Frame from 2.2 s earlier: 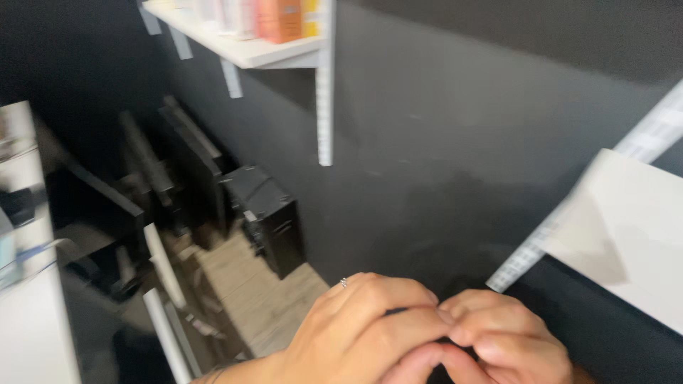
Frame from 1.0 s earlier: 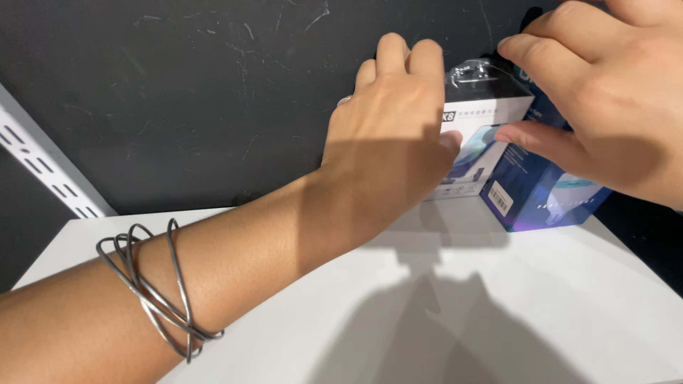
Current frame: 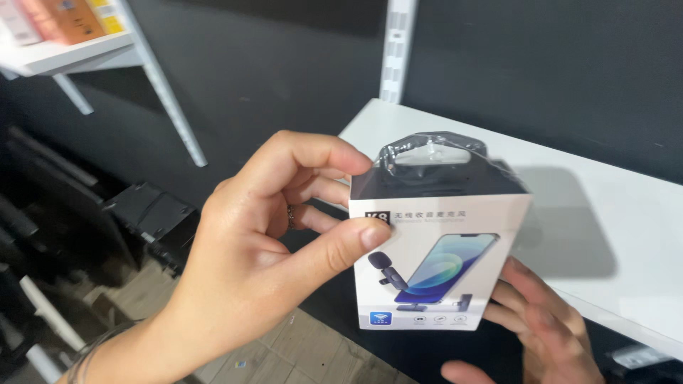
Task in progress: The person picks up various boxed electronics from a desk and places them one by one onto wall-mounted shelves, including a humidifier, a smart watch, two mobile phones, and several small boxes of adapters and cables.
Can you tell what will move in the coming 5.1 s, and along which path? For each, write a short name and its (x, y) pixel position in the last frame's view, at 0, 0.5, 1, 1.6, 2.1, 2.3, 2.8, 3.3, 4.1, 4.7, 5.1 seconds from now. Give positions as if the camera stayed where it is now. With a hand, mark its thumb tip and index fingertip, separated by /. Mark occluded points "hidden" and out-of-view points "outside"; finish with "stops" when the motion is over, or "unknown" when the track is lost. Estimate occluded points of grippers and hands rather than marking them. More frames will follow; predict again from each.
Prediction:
white K8 microphone box: (432, 245) (75, 348) outside hidden hidden hidden hidden hidden hidden hidden hidden
left hand: (381, 234)/(363, 174) outside outside unknown
right hand: (458, 345)/(492, 234) (169, 382)/(160, 308) outside outside unknown

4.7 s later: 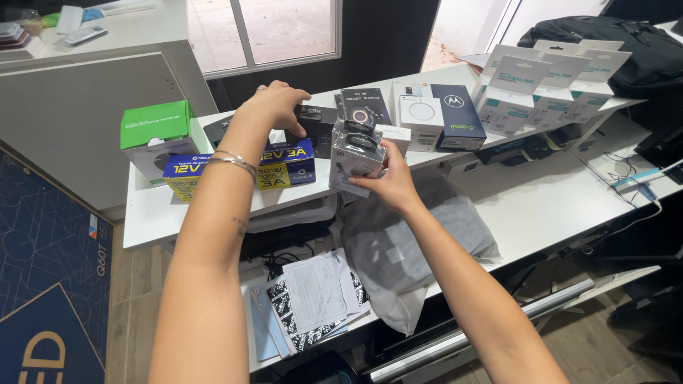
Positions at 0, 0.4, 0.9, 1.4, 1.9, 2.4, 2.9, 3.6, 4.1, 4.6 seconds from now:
white K8 microphone box: (356, 163) (352, 156) (348, 155) (338, 157) (331, 155) (329, 159) (320, 185) (160, 197) stops
black NOX box: (315, 125) (266, 83) (236, 80) (238, 112) (239, 109) (236, 114) (221, 111) (221, 111) (221, 111) (206, 107)
black NOX box: (219, 132) (219, 132) (219, 132) (219, 132) (235, 134) (233, 139) (227, 138) (227, 138) (227, 138) (207, 142)
blue and yellow 12V adapter box: (187, 177) (187, 177) (187, 177) (187, 177) (187, 177) (187, 177) (187, 194) (173, 188) (150, 193) (148, 190)
left hand: (298, 139)/(303, 102) (259, 94)/(244, 80) (232, 88)/(205, 79) (236, 117)/(216, 106) (247, 163)/(232, 93) (246, 160)/(229, 96) (168, 198)/(140, 167) (181, 198)/(134, 171) (162, 203)/(114, 183) (161, 204)/(108, 180)
right hand: (347, 182)/(372, 141) (347, 180)/(367, 141) (344, 179)/(368, 139) (340, 177)/(355, 133) (336, 176)/(354, 129) (336, 175)/(357, 127) (332, 176)/(342, 123) (277, 151)/(288, 123) (184, 220)/(192, 178) (184, 142)/(199, 81)

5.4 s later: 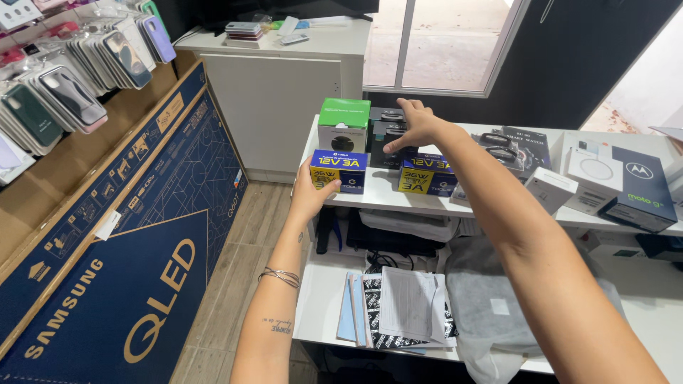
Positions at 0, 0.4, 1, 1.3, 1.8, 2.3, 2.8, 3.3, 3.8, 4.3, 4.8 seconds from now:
white K8 microphone box: (502, 162) (502, 162) (502, 162) (502, 162) (492, 172) (402, 163) stops
white K8 microphone box: (495, 142) (495, 142) (495, 142) (495, 142) (482, 143) (391, 134) (405, 132) stops
black NOX box: (388, 144) (402, 127) stops
blue and yellow 12V adapter box: (338, 172) (339, 172) (336, 152) (343, 144) stops
blue and yellow 12V adapter box: (427, 175) (426, 176) (339, 180) (328, 173) (333, 173) (333, 170) (342, 170) stops
black smart watch box: (527, 147) (527, 147) (527, 147) (527, 147) (527, 147) (527, 147) (527, 147) (512, 155) (511, 153) (499, 153) (446, 146)
left hand: (341, 183)/(312, 154) (334, 184)/(314, 151) (306, 151)/(314, 152) (325, 169)/(311, 153) (338, 188)/(307, 151) (337, 183)/(308, 151) (387, 193)/(366, 174) (475, 225)/(470, 198) (473, 223)/(466, 199) (473, 220)/(466, 197) (470, 215)/(459, 195)
right hand: (385, 152)/(401, 102) (431, 193)/(431, 162) (353, 192)/(348, 162) (342, 185)/(345, 161) (487, 179)/(481, 120) (395, 167)/(392, 117) (411, 173)/(438, 113) (492, 155)/(539, 119) (488, 164)/(522, 125) (485, 166)/(517, 126) (425, 156)/(466, 124)

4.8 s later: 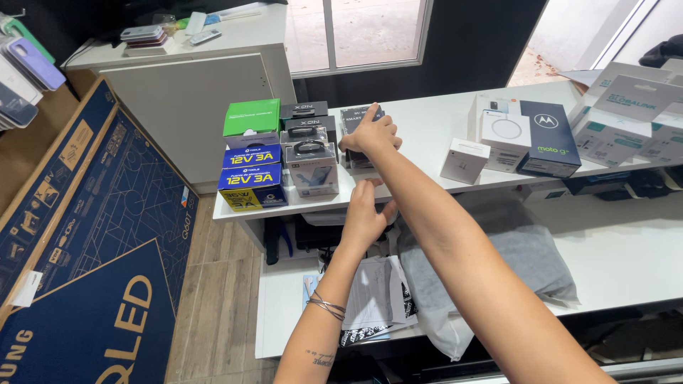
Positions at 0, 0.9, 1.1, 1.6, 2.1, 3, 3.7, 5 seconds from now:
small white charger box: (465, 161) (465, 161) (465, 161) (458, 154) (399, 168) (365, 159) stops
flat white wireless charger box: (506, 129) (506, 129) (506, 129) (498, 124) (453, 135) (404, 158) (408, 161) (412, 163)
white phone box: (502, 145) (502, 145) (502, 145) (502, 145) (502, 145) (502, 145) (502, 145) (493, 122)
left hand: (395, 202)/(382, 184) (392, 183)/(360, 165) (411, 186)/(378, 162) (471, 170)/(436, 131) (397, 176)/(386, 150) (360, 173)/(340, 147) (362, 178)/(338, 149) (355, 172)/(341, 150)
right hand: (342, 150)/(377, 108) (373, 158)/(394, 132) (427, 196)/(428, 181) (495, 148)/(513, 102) (458, 163)/(462, 107) (408, 173)/(407, 134) (405, 172)/(423, 130) (456, 138)/(486, 113)

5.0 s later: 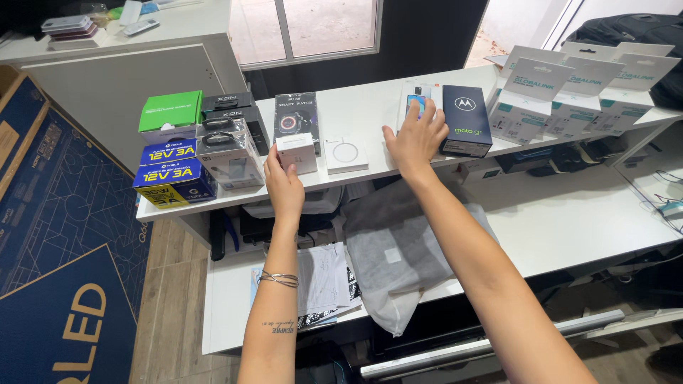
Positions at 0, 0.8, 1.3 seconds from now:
white phone box: (418, 111) (378, 103) (380, 109)
right hand: (389, 129)/(413, 102) (367, 132)/(379, 105) (437, 142)/(459, 124)

